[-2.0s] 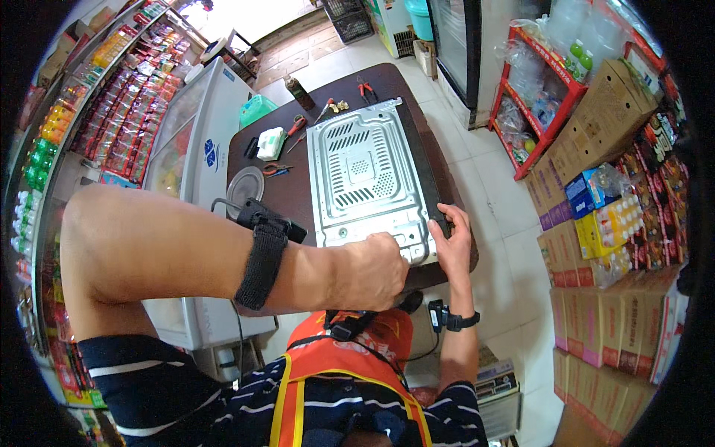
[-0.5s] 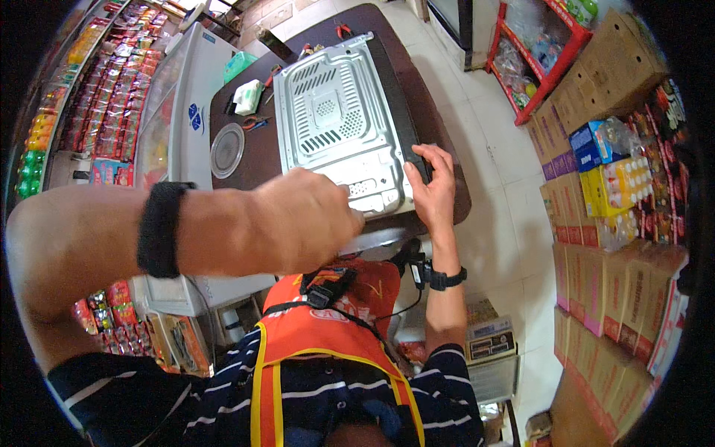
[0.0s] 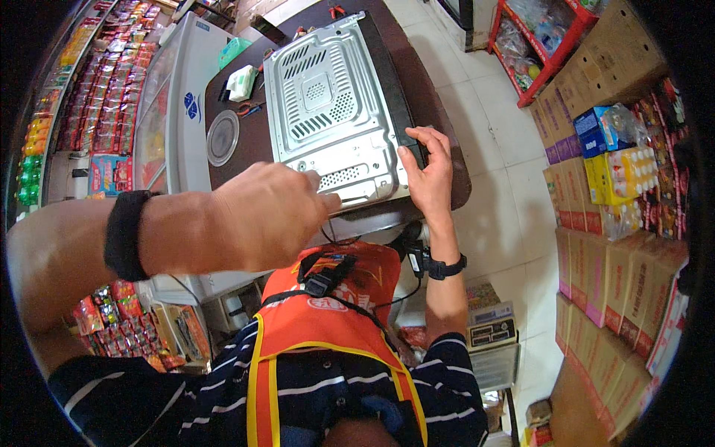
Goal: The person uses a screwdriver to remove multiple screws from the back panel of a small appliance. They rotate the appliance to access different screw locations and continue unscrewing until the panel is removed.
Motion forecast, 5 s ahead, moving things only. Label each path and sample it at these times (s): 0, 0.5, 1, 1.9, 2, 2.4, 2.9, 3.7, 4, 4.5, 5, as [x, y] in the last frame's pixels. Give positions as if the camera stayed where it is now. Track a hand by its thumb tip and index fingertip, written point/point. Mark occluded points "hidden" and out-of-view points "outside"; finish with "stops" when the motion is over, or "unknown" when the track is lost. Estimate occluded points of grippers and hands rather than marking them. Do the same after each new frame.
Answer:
orange-handled screwdriver: hidden hidden hidden [333, 205] [334, 203] [340, 202] [264, 189] [250, 189] [227, 198] [232, 192] [245, 172]
left hand: [313, 226]/[313, 212] [310, 226]/[321, 195] [299, 229]/[314, 207] [301, 232]/[309, 209] [302, 230]/[306, 210] [312, 232]/[323, 203] [240, 215]/[258, 191] [234, 204]/[246, 184] [217, 211]/[227, 193] [222, 205]/[230, 194] [234, 178]/[236, 183]
right hand: [401, 150]/[410, 131] [401, 150]/[410, 131] [401, 151]/[409, 131] [401, 151]/[409, 133] [402, 152]/[410, 134] [407, 149]/[410, 134] [415, 152]/[418, 137] [380, 162]/[380, 145] [387, 158]/[390, 136] [386, 156]/[389, 137] [384, 158]/[383, 139]

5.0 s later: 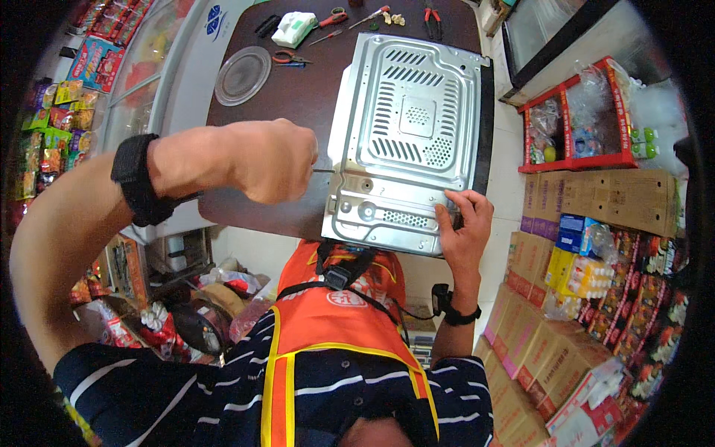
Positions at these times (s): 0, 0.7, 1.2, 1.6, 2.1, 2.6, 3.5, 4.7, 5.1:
orange-handled screwdriver: [313, 170] [326, 248] [310, 254] [316, 256] [319, 264] [327, 267] [346, 259] [344, 261] [338, 262]
left hand: [298, 173]/[291, 175] [294, 265]/[320, 242] [290, 271]/[308, 250] [300, 275]/[315, 253] [300, 286]/[314, 261] [317, 291]/[320, 265] [339, 284]/[340, 260] [331, 298]/[335, 253] [327, 296]/[338, 255]
right hand: [439, 208]/[449, 194] [436, 206]/[448, 193] [436, 206]/[447, 194] [433, 207]/[445, 194] [431, 216]/[442, 198] stops

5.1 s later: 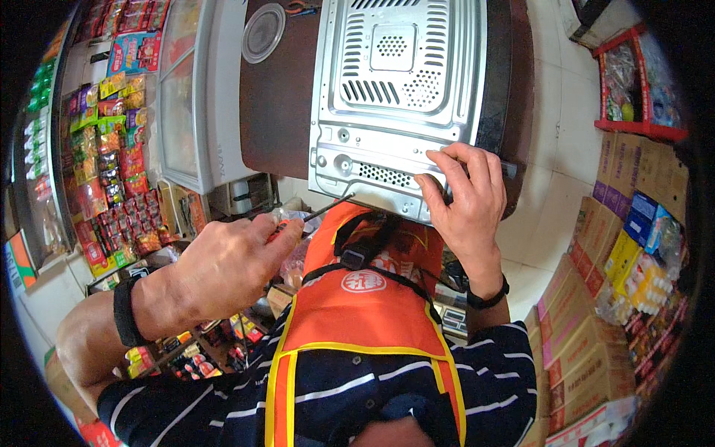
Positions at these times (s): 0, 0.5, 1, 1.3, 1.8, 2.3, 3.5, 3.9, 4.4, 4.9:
left hand: [274, 258]/[291, 217] [280, 260]/[287, 220] [278, 265]/[294, 219] [277, 243]/[281, 221] [275, 238]/[275, 204] [278, 244]/[280, 216] [283, 252]/[282, 216] [284, 269]/[292, 221] [265, 268]/[284, 222] [277, 266]/[292, 225]

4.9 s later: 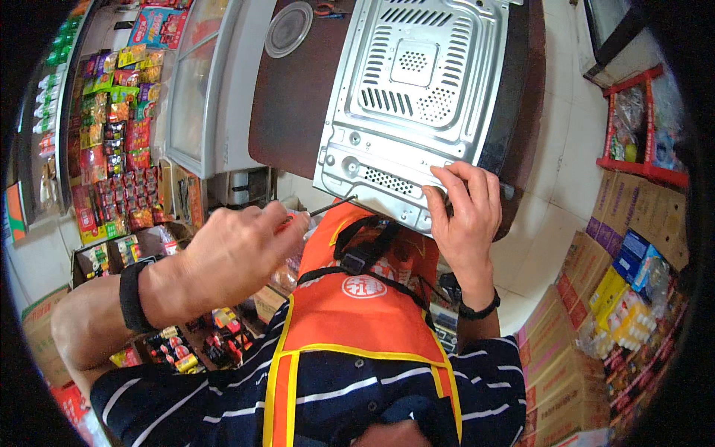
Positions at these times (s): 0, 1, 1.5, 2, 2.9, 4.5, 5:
left hand: [274, 253]/[295, 216] [264, 244]/[284, 216] [273, 244]/[293, 213] [283, 243]/[244, 222] [265, 238]/[274, 214] [269, 246]/[283, 220] [266, 246]/[279, 222]
right hand: [428, 187]/[436, 169] [484, 196]/[475, 165] [480, 198]/[473, 164] [453, 187]/[466, 164] [436, 195]/[449, 171] stops

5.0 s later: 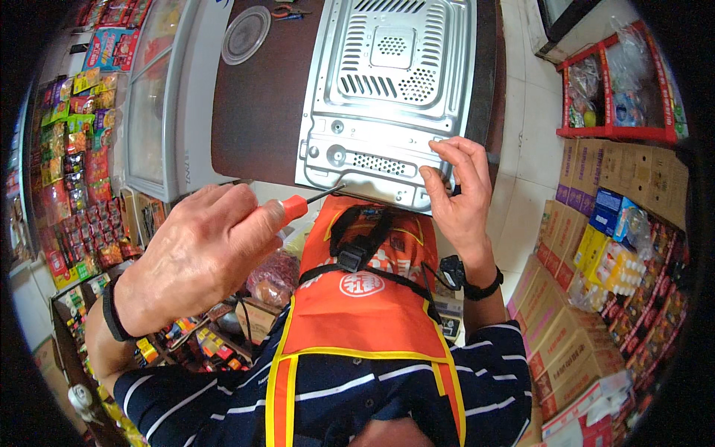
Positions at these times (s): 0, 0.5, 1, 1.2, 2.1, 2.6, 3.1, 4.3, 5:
orange-handled screwdriver: [290, 208] [282, 204] [286, 211] [286, 210] [386, 229] [392, 232] [406, 164] [438, 151] [390, 217]
left hand: [263, 248]/[278, 216] [279, 224]/[287, 194] [279, 240]/[290, 204] [258, 253]/[282, 207] [342, 260]/[383, 227] [342, 262]/[382, 227] [368, 191]/[402, 159] [418, 158]/[431, 144] [344, 257]/[390, 212]
right hand: [423, 170]/[433, 145] [444, 163]/[457, 140] [438, 159]/[449, 140] [439, 157]/[449, 139] [467, 166]/[476, 149] [465, 165]/[474, 149] [457, 163]/[474, 145] [449, 165]/[470, 144] [447, 170]/[469, 146]

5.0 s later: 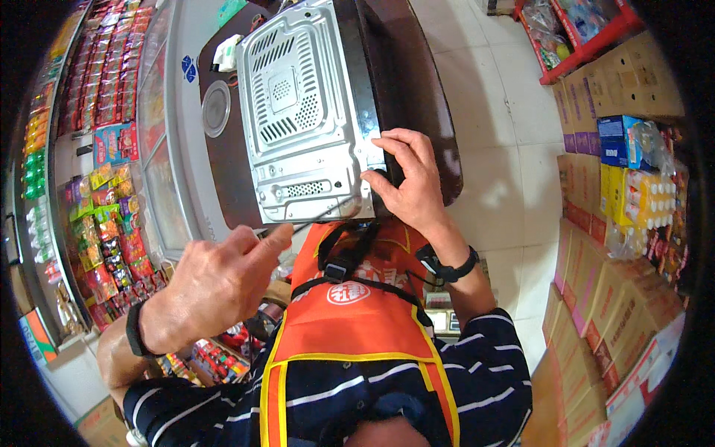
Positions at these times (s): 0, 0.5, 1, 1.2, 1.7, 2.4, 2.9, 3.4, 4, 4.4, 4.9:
orange-handled screwdriver: [290, 231] [305, 244] [315, 238] [315, 238] [320, 234] [187, 150] [216, 191] [221, 203] [219, 206] [215, 206] [209, 203]
left hand: [263, 270]/[285, 228] [282, 273]/[300, 241] [315, 248]/[312, 234] [310, 252]/[310, 236] [301, 262]/[299, 237] [183, 166]/[185, 148] [213, 202]/[216, 188] [220, 215]/[219, 201] [217, 218]/[218, 203] [212, 222]/[213, 206] [205, 217]/[208, 204]
right hand: [368, 172]/[377, 141] [372, 163]/[379, 140] [373, 164]/[377, 143] [371, 165]/[374, 143] [377, 164]/[378, 144] [317, 101]/[301, 71] [303, 119]/[292, 67] [292, 125]/[296, 66] [286, 126]/[292, 69] [279, 130]/[286, 75] [282, 136]/[283, 81]

